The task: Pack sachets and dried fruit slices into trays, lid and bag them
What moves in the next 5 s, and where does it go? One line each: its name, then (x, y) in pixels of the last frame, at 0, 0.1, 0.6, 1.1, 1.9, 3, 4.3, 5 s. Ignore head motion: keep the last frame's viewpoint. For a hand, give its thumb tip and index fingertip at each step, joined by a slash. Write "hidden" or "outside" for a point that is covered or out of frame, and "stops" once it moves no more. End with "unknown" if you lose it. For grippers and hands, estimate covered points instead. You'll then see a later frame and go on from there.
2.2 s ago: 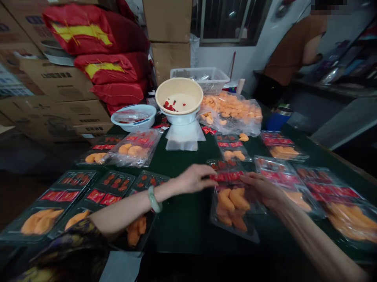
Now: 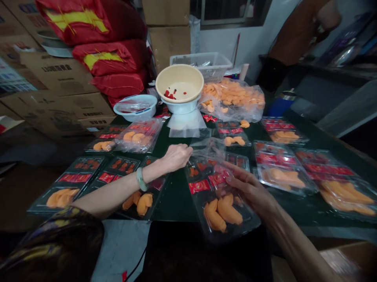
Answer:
lidded tray of dried fruit and sachets: (218, 197) (219, 202) (217, 213) (206, 221) (192, 202) (181, 165) (170, 156) (141, 128)
clear plastic bag: (206, 150) (209, 155) (206, 156) (189, 170) (186, 172) (181, 158) (168, 152) (142, 124)
left hand: (192, 154)/(189, 156) (191, 156)/(190, 160) (183, 169)/(190, 165) (173, 205)/(182, 201) (177, 186)/(181, 190) (180, 183)/(180, 195) (166, 155)/(168, 165) (128, 133)/(129, 132)
right hand: (226, 178)/(222, 162) (228, 182)/(225, 165) (230, 196)/(231, 177) (218, 199)/(218, 182) (209, 224)/(213, 188) (185, 182)/(187, 185) (177, 169)/(175, 170) (150, 149)/(147, 147)

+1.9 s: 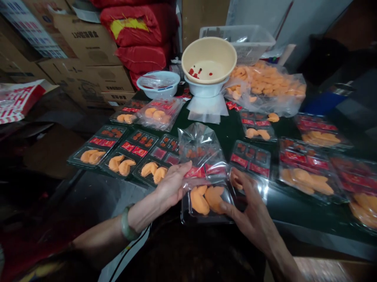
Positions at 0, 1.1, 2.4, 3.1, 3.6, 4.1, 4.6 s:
lidded tray of dried fruit and sachets: (204, 182) (200, 147) (188, 136) (165, 104) (160, 110) (156, 109) (157, 108)
clear plastic bag: (201, 154) (199, 141) (186, 132) (165, 101) (161, 107) stops
left hand: (194, 165)/(197, 169) (198, 161)/(195, 173) (187, 133)/(187, 143) (151, 106)/(152, 105) (130, 110)/(127, 106) (132, 104)/(130, 97) (235, 174)/(240, 171)
right hand: (222, 203)/(230, 173) (201, 163)/(202, 166) (194, 149)/(191, 150) (171, 125)/(168, 123) (154, 120)/(149, 118) (153, 123)/(155, 113) (269, 184)/(266, 182)

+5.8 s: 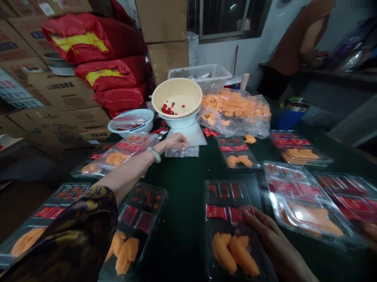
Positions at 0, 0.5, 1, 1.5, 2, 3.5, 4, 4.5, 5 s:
lidded tray of dried fruit and sachets: (232, 231) (223, 265) outside outside outside (201, 197) (202, 205) (197, 202) (206, 200)
clear plastic bag: (183, 146) (209, 163) (217, 190) (227, 189) (217, 197) (198, 189) (203, 199) (196, 198) (206, 195)
left hand: (186, 146)/(184, 148) (214, 185)/(210, 187) (237, 233)/(235, 236) (210, 211)/(202, 213) (198, 231)/(202, 221) (187, 237)/(195, 233) (173, 251)/(176, 247) outside/(160, 278) (200, 221)/(195, 227)
right hand: (242, 209)/(238, 208) (235, 233)/(222, 219) (257, 274)/(248, 227) outside/(257, 236) outside/(256, 246) (211, 235)/(215, 215) (201, 250)/(206, 253) (200, 237)/(204, 247) (216, 245)/(219, 258)

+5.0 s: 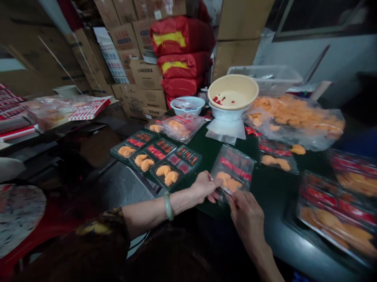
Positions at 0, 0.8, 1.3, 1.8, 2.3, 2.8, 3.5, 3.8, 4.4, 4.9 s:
lidded tray of dried fruit and sachets: (232, 172) (179, 121) stops
lidded tray of dried fruit and sachets: (276, 156) (276, 156) (274, 151) (265, 150) (251, 171) (230, 171) (245, 217) (248, 229) (245, 238) (230, 202)
clear plastic bag: (233, 168) (181, 120) stops
clear plastic bag: hidden hidden hidden hidden (224, 130) (223, 132) (235, 154) (245, 160) (253, 171) (234, 165)
left hand: (224, 178)/(217, 183) (167, 117)/(164, 119) (256, 146)/(264, 146) (251, 150)/(254, 150) (217, 137)/(216, 140) (223, 132)/(218, 134) (242, 168)/(236, 171) (241, 179)/(239, 182) (224, 178)/(227, 182) (210, 184)/(213, 186)
right hand: (232, 195)/(232, 204) (177, 134)/(177, 128) (285, 147)/(290, 148) unknown

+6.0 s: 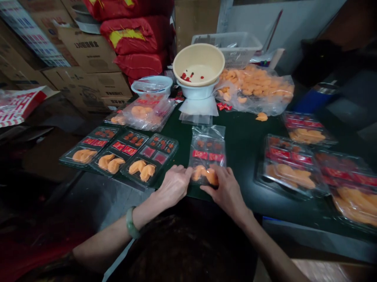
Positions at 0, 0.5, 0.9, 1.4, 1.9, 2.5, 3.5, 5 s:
lidded tray of dried fruit and sachets: (207, 161) (201, 155) (207, 155) (176, 121) (137, 106) (147, 103) stops
lidded tray of dried fruit and sachets: (290, 164) (290, 164) (290, 164) (290, 164) (290, 164) (290, 164) (287, 161) (227, 192)
clear plastic bag: (208, 151) (201, 154) (206, 153) (175, 118) (138, 103) (148, 101) stops
left hand: (187, 175)/(188, 177) (179, 189)/(184, 186) (197, 163)/(190, 164) (161, 129)/(160, 136) (121, 104)/(120, 107) (165, 100)/(166, 98) (277, 184)/(288, 163) (206, 146)/(203, 145)
right hand: (203, 183)/(209, 166) (199, 174)/(206, 177) (207, 176)/(206, 184) (197, 153)/(190, 147) (143, 119)/(140, 114) (250, 133)/(248, 125) (298, 150)/(307, 155) (232, 170)/(233, 169)

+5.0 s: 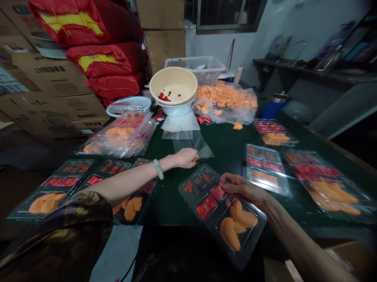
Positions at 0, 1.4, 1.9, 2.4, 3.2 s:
lidded tray of dried fruit and sachets: (223, 211) (232, 223) (212, 198) (189, 164) (198, 184)
clear plastic bag: (193, 146) (219, 164) (206, 165) (188, 162) (199, 185)
left hand: (194, 164)/(191, 164) (198, 187)/(203, 181) (188, 191)/(193, 187) (187, 203)/(195, 200) (183, 193)/(176, 185)
right hand: (223, 188)/(224, 185) (247, 211)/(243, 190) (218, 226)/(215, 191) (200, 181)/(202, 176) (203, 209)/(201, 215)

